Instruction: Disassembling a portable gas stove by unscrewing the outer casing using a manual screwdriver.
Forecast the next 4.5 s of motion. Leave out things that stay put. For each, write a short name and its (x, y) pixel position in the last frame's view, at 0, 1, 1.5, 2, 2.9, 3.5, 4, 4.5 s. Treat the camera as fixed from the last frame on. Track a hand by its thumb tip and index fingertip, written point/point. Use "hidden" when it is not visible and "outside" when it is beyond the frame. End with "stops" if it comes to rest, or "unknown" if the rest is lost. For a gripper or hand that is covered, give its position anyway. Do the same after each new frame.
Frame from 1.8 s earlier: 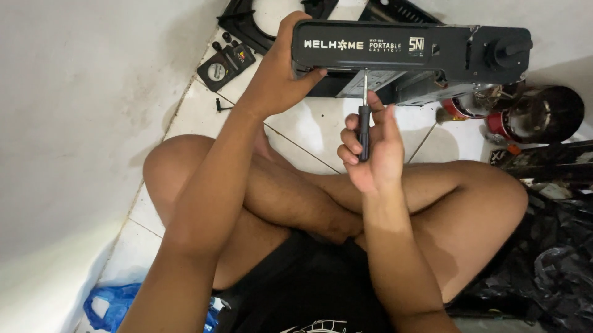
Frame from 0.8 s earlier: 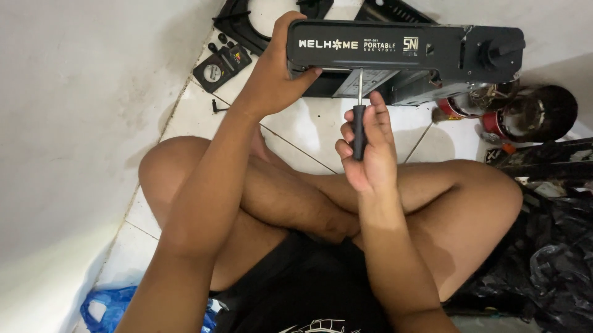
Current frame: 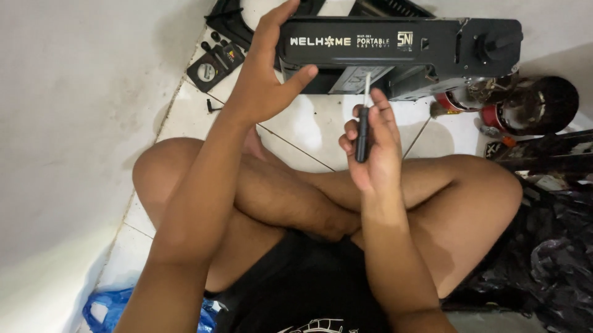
black-handled screwdriver: (363, 120) (437, 128) (441, 130) (483, 139) (457, 128) (405, 121) (389, 115) (386, 113)
left hand: (314, 71)/(295, 6) (297, 48)/(286, 8) (294, 46)/(286, 12) (360, 163)/(374, 150) (369, 145)/(362, 147) (258, 75)/(257, 82) (253, 48)/(261, 42) (256, 51)/(262, 38)
right hand: (377, 111)/(376, 93) (455, 114)/(453, 102) (459, 115)/(459, 107) (507, 126)/(508, 115) (479, 109)/(472, 110) (418, 106)/(415, 102) (398, 101)/(395, 98) (397, 101)/(393, 94)

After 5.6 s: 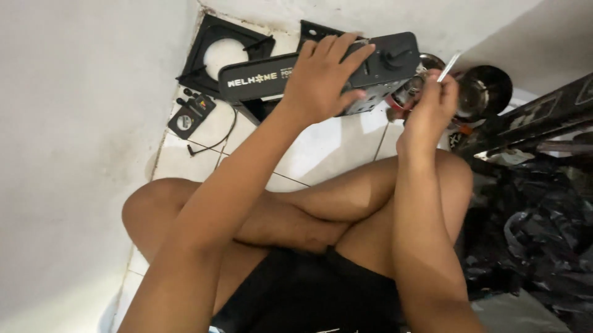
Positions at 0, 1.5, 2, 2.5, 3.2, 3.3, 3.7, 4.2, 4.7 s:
black portable gas stove body: (315, 78) (297, 79) stops
black-handled screwdriver: (439, 81) (410, 98) (406, 98) (407, 99) (414, 98) (416, 98) (408, 103) (409, 96) (415, 94)
left hand: (366, 94)/(369, 43) (397, 50)/(385, 21) (396, 50)/(383, 23) (395, 49)/(382, 22) (398, 49)/(385, 21) (396, 49)/(386, 22) (396, 49)/(383, 21) (396, 44)/(385, 18) (394, 44)/(383, 22)
right hand: (434, 80)/(429, 72) (407, 100)/(406, 85) (402, 102)/(403, 87) (404, 101)/(404, 87) (410, 98)/(412, 83) (408, 97)/(409, 81) (404, 103)/(404, 94) (409, 99)/(438, 74) (416, 98)/(453, 70)

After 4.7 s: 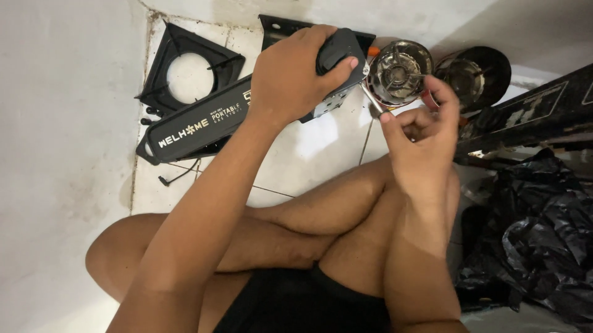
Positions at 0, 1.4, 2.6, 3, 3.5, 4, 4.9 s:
black portable gas stove body: (248, 100) (251, 100) (250, 102) (249, 102) (251, 101) (259, 99) (261, 94)
black-handled screwdriver: (385, 116) (378, 116) (367, 110) (365, 109) (358, 131) (352, 151) hidden
left hand: (348, 63)/(332, 35) (351, 63)/(335, 35) (350, 64)/(332, 38) (348, 64)/(330, 37) (351, 62)/(331, 35) (361, 63)/(339, 37) (364, 65)/(345, 37)
right hand: (387, 120)/(428, 83) (379, 121)/(401, 87) (362, 108)/(367, 83) (358, 92)/(361, 83) (363, 84)/(363, 87) (376, 84)/(368, 87) (373, 93)/(369, 95)

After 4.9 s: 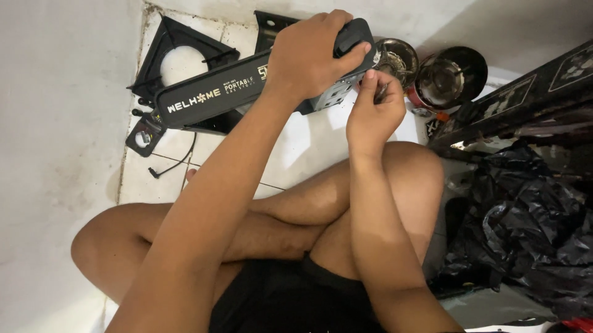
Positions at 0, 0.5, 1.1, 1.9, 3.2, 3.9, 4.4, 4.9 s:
black-handled screwdriver: hidden hidden (358, 125) (300, 175) (282, 161) (294, 151) (357, 103) (398, 72)
left hand: (362, 48)/(345, 21) (362, 50)/(345, 21) (367, 48)/(354, 11) (268, 169)/(270, 162) (175, 116)/(179, 111) (117, 77)/(120, 67) (306, 59)/(303, 20) (314, 58)/(305, 29)
right hand: (370, 75)/(366, 77) (370, 76)/(370, 76) (382, 89)/(369, 89) (274, 161)/(278, 163) (269, 163)/(281, 158) (288, 161)/(282, 142) (343, 116)/(356, 85) (379, 66)/(398, 59)

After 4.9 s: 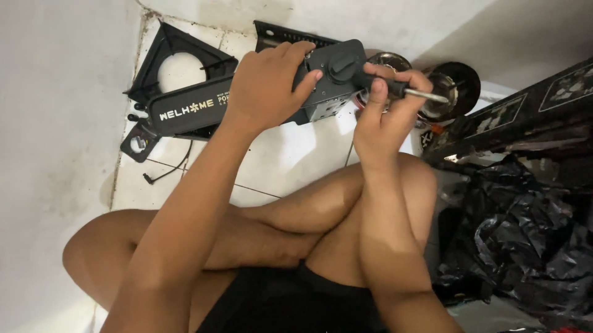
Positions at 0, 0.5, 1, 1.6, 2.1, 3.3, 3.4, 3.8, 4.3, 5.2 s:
black portable gas stove body: (255, 95) (255, 98) (257, 95) (256, 93) (227, 104) (232, 107) (232, 108) (230, 107) (232, 105) (229, 102)
black-handled screwdriver: (397, 89) (393, 90) (399, 85) (401, 91) (328, 124) (323, 127) (321, 126) (321, 125) (323, 132) (324, 131)
left hand: (314, 73)/(306, 45) (314, 75)/(305, 47) (344, 99)/(351, 47) (343, 101)/(351, 42) (292, 103)/(290, 41) (278, 44)/(270, 61) stops
right hand: (379, 82)/(396, 77) (377, 82)/(389, 78) (381, 81)/(394, 73) (385, 86)/(401, 79) (330, 120)/(314, 120) (319, 131)/(311, 115) (318, 131)/(311, 114) (320, 130)/(311, 114) (326, 113)/(307, 122) (339, 114)/(335, 97)

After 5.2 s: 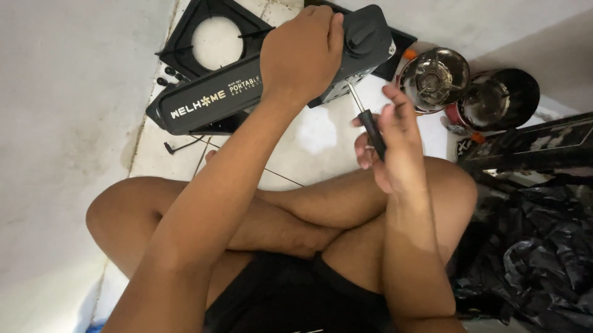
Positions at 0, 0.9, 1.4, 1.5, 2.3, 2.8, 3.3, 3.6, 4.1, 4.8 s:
black portable gas stove body: (271, 78) (272, 79) (271, 80) (271, 80) (270, 80) (269, 80) (272, 79) (295, 91) (316, 77) (314, 86)
black-handled screwdriver: (369, 123) (366, 125) (366, 124) (363, 124) (351, 135) (340, 126) (371, 136) (390, 143) (355, 164) (312, 189)
left hand: (334, 19)/(324, 32) (336, 21)/(326, 36) (336, 21)/(325, 39) (337, 22)/(326, 39) (336, 22)/(324, 39) (333, 24)/(323, 40) (336, 25)/(324, 41) (365, 49)/(355, 58) (403, 60)/(392, 61) (269, 164)/(273, 157)
right hand: (391, 107)/(386, 88) (392, 107)/(373, 92) (383, 111)/(374, 92) (368, 119)/(380, 90) (353, 89)/(349, 86) (346, 84)/(341, 91) (359, 95)/(357, 97) (423, 97)/(419, 95) (399, 111)/(399, 110) (283, 154)/(282, 159)

